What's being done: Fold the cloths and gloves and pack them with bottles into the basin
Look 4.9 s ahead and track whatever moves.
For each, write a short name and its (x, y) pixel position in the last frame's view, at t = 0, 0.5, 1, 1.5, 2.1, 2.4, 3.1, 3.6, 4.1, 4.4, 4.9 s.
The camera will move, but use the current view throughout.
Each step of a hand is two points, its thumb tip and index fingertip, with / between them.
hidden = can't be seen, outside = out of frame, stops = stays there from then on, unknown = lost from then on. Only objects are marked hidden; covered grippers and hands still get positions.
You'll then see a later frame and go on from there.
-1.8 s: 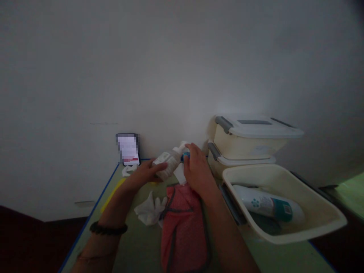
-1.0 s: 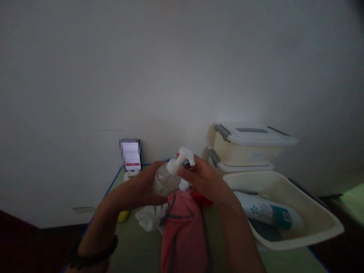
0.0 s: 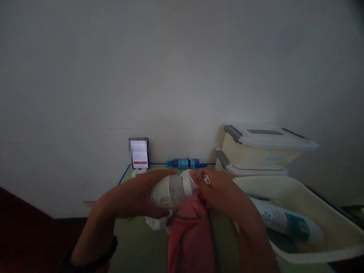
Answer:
clear pump bottle: (173, 192) (170, 201) (179, 185) (192, 188) (193, 195) (179, 195) (174, 193) (182, 192) (172, 186) stops
left hand: (168, 213)/(177, 173) (159, 228)/(180, 188) (184, 214)/(186, 170) (199, 215)/(196, 183) (198, 225)/(200, 186) (178, 222)/(182, 204) (174, 221)/(183, 193) (185, 220)/(187, 190) (176, 209)/(178, 181) stops
right hand: (192, 172)/(195, 183) (187, 209)/(178, 172) (185, 168)/(182, 165) (205, 151)/(204, 168) (201, 159)/(203, 180) (214, 171)/(196, 145) (206, 164)/(187, 141) (207, 146)/(198, 163) (187, 163)/(189, 160) (182, 177)/(189, 140) (195, 159)/(188, 146)

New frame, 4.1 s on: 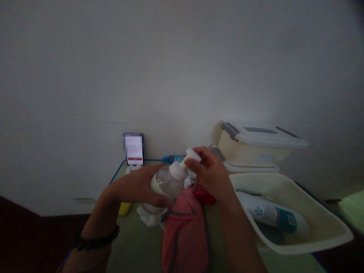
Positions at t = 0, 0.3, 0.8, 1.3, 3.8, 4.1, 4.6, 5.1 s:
clear pump bottle: (168, 182) (168, 180) (169, 180) (166, 177) (261, 178) (255, 209) (254, 225) (247, 226)
cream plastic basin: (284, 213) (284, 213) (284, 213) (284, 213) hidden (272, 222) stops
right hand: (184, 159)/(185, 156) (179, 173)/(186, 136) (192, 154)/(185, 141) (197, 153)/(185, 144) (276, 200)/(269, 170) (283, 239)/(260, 198) (272, 240)/(250, 217) (263, 244)/(246, 212)

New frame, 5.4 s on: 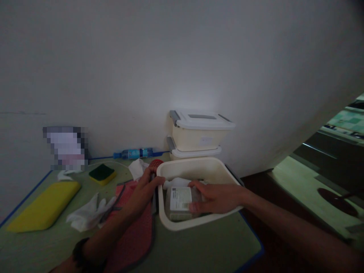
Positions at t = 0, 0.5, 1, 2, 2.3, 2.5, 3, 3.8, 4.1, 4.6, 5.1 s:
clear pump bottle: (185, 202) (185, 205) (184, 207) (189, 205) (189, 205) (191, 201) (192, 202) (196, 211) (196, 211) (198, 211) (195, 214)
white bottle with teal label: (181, 183) (181, 183) (181, 183) (194, 186) (195, 186) (206, 189) (205, 189) (202, 181) (202, 186) stops
left hand: (164, 177)/(162, 175) (163, 177)/(161, 175) (164, 177)/(162, 175) (171, 181)/(177, 185) (178, 181)/(187, 184) (202, 212)/(203, 196) (201, 207)/(203, 197) (194, 216)/(200, 198) (192, 195)/(192, 195) (189, 222)/(204, 204) (190, 211)/(197, 206)
right hand: (189, 211)/(186, 191) (198, 209)/(185, 191) (203, 217)/(181, 195) (217, 193)/(207, 192) (214, 199)/(205, 193) (214, 201)/(205, 191) (217, 208)/(207, 196) (219, 195)/(203, 169) (218, 195)/(204, 173) (211, 196)/(201, 174) (209, 197)/(199, 174)

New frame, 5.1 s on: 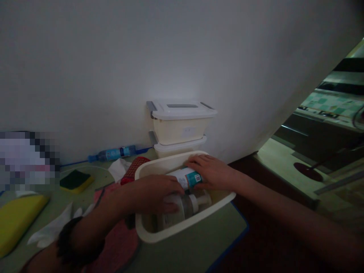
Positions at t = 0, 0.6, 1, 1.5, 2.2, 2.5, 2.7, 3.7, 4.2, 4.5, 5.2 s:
clear pump bottle: (181, 208) (177, 211) (175, 213) (170, 206) (172, 203) (164, 204) (165, 205) (175, 204) (172, 210) (168, 212) (174, 213)
white bottle with teal label: (186, 178) (180, 182) (180, 182) (181, 181) (187, 176) (188, 180) (191, 179) (186, 182) (182, 186) stops
left hand: (174, 207)/(183, 200) (154, 172)/(157, 163) (149, 171)/(157, 171) (180, 205)/(177, 178) (179, 210)/(183, 194) (170, 207)/(171, 194) (172, 208)/(170, 199) (174, 219)/(185, 195) (175, 201)/(176, 200) (161, 177)/(158, 185) (167, 174)/(164, 182)

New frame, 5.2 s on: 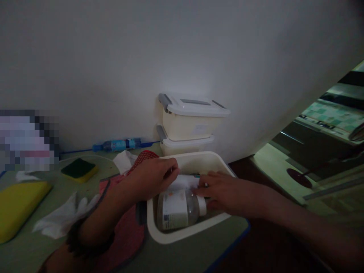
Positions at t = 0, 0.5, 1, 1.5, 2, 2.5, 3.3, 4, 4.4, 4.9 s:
clear pump bottle: (183, 209) (181, 209) (208, 192) stops
cream plastic basin: (192, 198) (194, 198) (195, 197) (199, 194) (203, 182) (210, 180) stops
white spray trigger head with tube: (27, 177) (27, 177) (27, 177) (27, 177) (27, 177) (27, 177) (27, 177) (43, 174) (51, 172) (22, 156)
left hand: (179, 170)/(174, 178) (179, 170)/(174, 177) (170, 161)/(167, 165) (159, 167)/(165, 167) (173, 158)/(172, 165) (93, 200)/(103, 192) (84, 188)/(90, 169) (55, 175)/(55, 163) (56, 178)/(57, 168) (43, 158)/(37, 148)
right hand: (205, 204)/(194, 201) (201, 217)/(200, 208) (200, 191)/(201, 181) (226, 170)/(219, 164) (220, 154)/(216, 155) (143, 200)/(151, 171) (99, 211)/(96, 198) (105, 201)/(109, 184) (104, 202)/(106, 185) (104, 202)/(104, 186)

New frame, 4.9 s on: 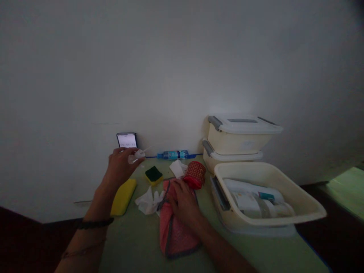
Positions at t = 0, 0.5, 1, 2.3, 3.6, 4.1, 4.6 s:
white spray trigger head with tube: (136, 156) (140, 160) (156, 162) (187, 163) (177, 149) (185, 139) (167, 165)
left hand: (143, 158)/(138, 152) (150, 163)/(148, 157) (159, 174)/(160, 157) (142, 160)/(147, 166) (158, 185)/(163, 183) (151, 162)/(147, 162) (137, 149)/(146, 151)
right hand: (171, 195)/(169, 183) (165, 165)/(172, 142) (156, 169)/(163, 150) (189, 150)/(171, 146) (188, 141)/(178, 141) (187, 141)/(190, 129) (170, 164)/(170, 163)

